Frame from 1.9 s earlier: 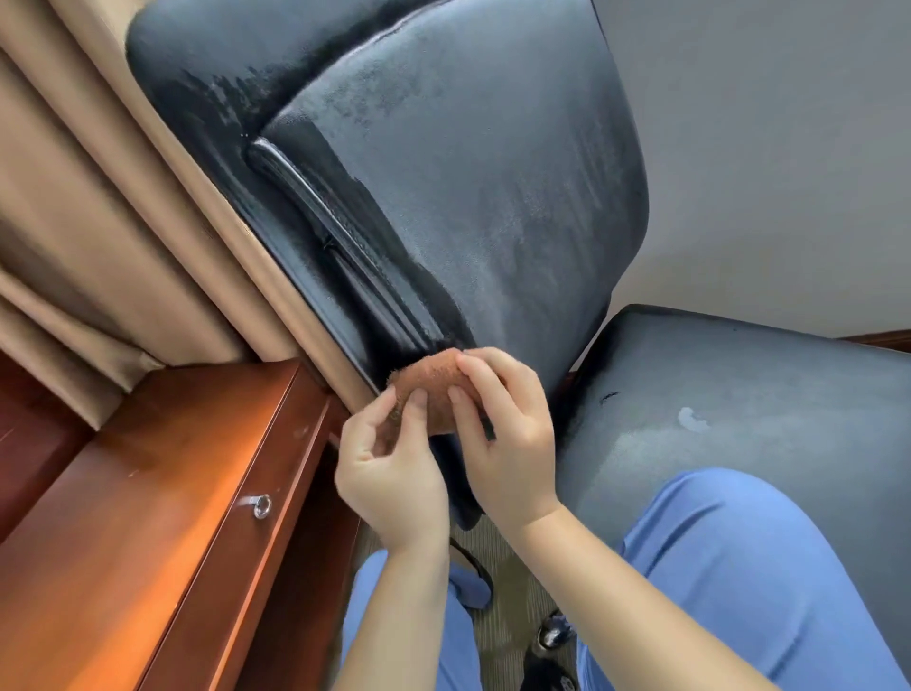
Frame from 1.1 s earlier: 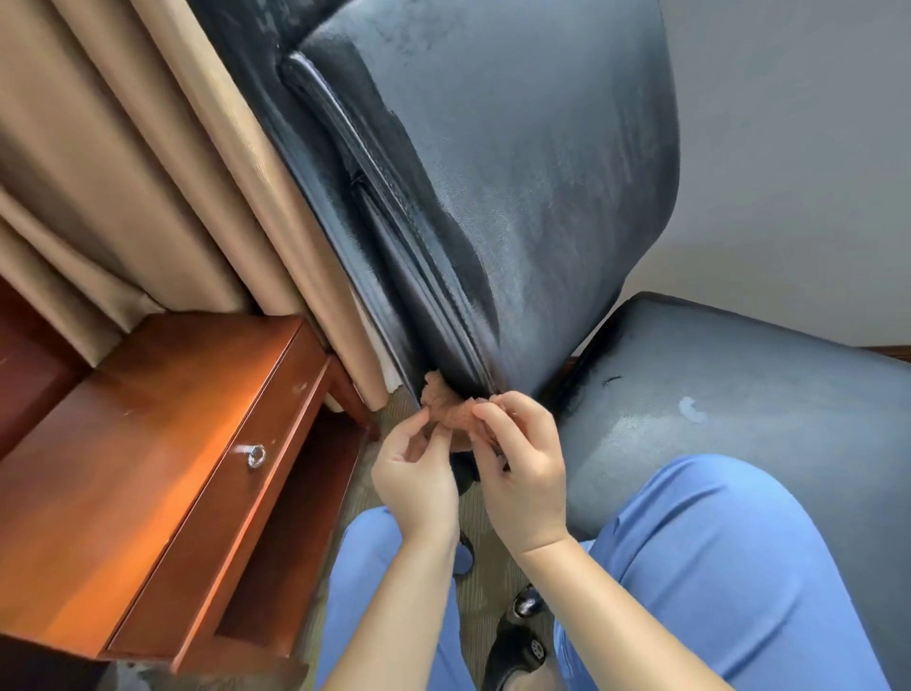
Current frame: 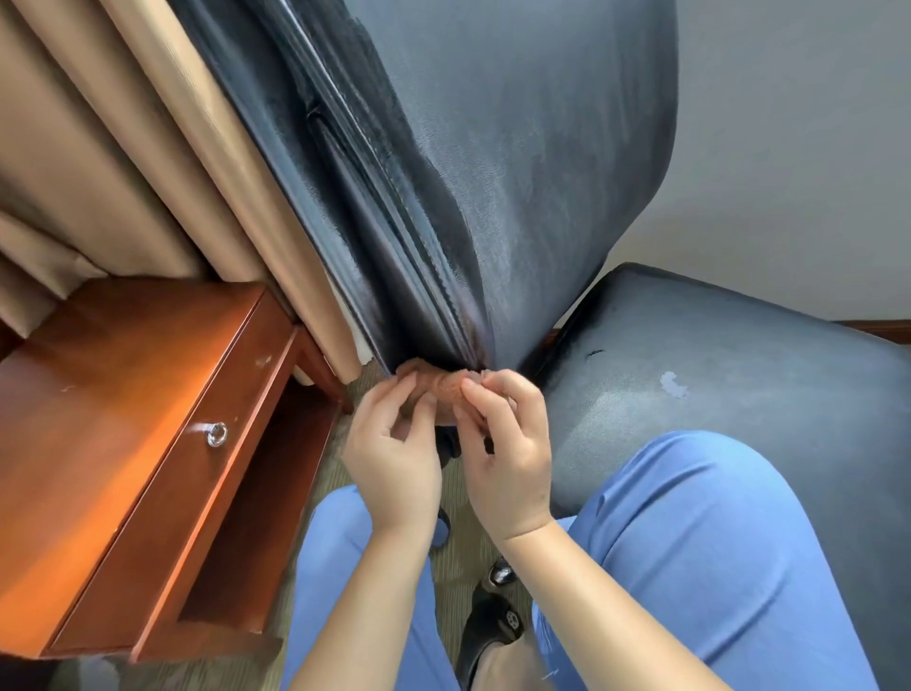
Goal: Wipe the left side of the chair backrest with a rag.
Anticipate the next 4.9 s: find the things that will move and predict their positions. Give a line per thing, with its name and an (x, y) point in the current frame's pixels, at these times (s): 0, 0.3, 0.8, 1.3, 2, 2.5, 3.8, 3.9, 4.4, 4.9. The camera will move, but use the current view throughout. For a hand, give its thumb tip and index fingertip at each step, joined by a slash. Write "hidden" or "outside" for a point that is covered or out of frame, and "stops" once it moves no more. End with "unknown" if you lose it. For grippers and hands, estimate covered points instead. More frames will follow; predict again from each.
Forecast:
brown rag: (438, 390) (447, 419) (458, 445) (459, 435) (452, 428) (456, 427) (460, 447) (460, 444) (458, 414) (430, 305)
left hand: (421, 391)/(416, 369) (425, 426)/(427, 403) (453, 453)/(440, 438) (442, 439)/(431, 421) (433, 429)/(430, 409) (445, 431)/(442, 420) (444, 465)/(453, 479) (442, 454)/(455, 459) (438, 410)/(433, 392) (391, 294)/(378, 269)
right hand: (471, 394)/(469, 379) (459, 439)/(461, 426) (473, 468)/(474, 451) (464, 437)/(467, 415) (456, 430)/(454, 429) (463, 430)/(457, 422) (469, 453)/(466, 434) (466, 446)/(468, 427) (476, 406)/(482, 394) (441, 290)/(466, 257)

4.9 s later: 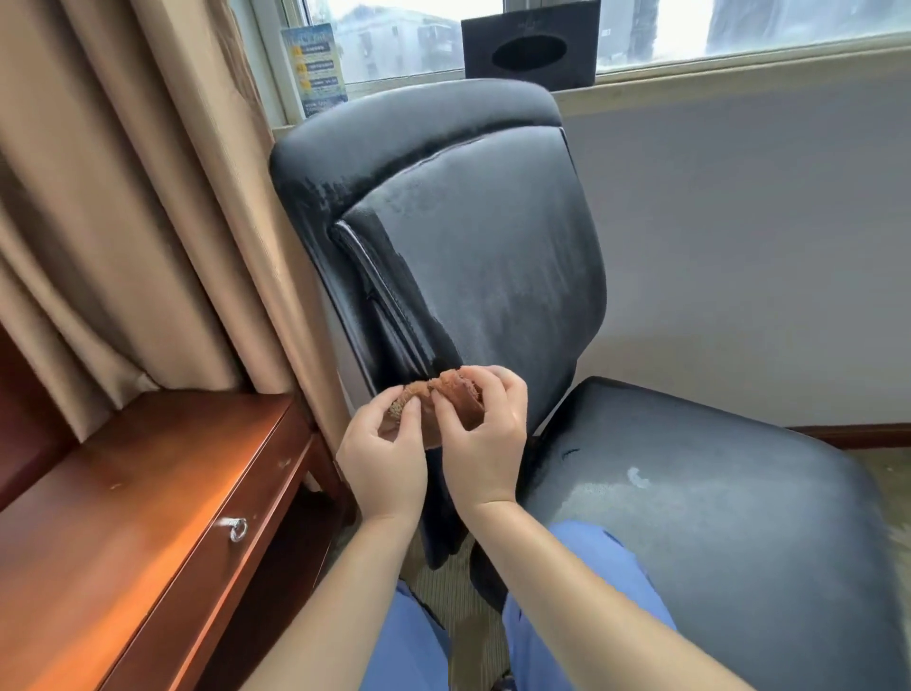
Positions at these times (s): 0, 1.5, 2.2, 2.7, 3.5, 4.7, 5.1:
brown rag: (433, 403) (373, 179) (386, 172) (381, 182) (396, 171) (459, 399) (520, 444)
left hand: (407, 396)/(399, 381) (334, 147)/(340, 152) (317, 149)/(338, 137) (326, 163)/(325, 133) (336, 167)/(330, 131) (383, 363)/(377, 339) (456, 409)/(468, 396)
right hand: (440, 393)/(455, 373) (359, 184)/(388, 139) (378, 178)/(379, 155) (370, 188)/(372, 163) (391, 183)/(390, 156) (456, 417)/(452, 397) (539, 437)/(517, 415)

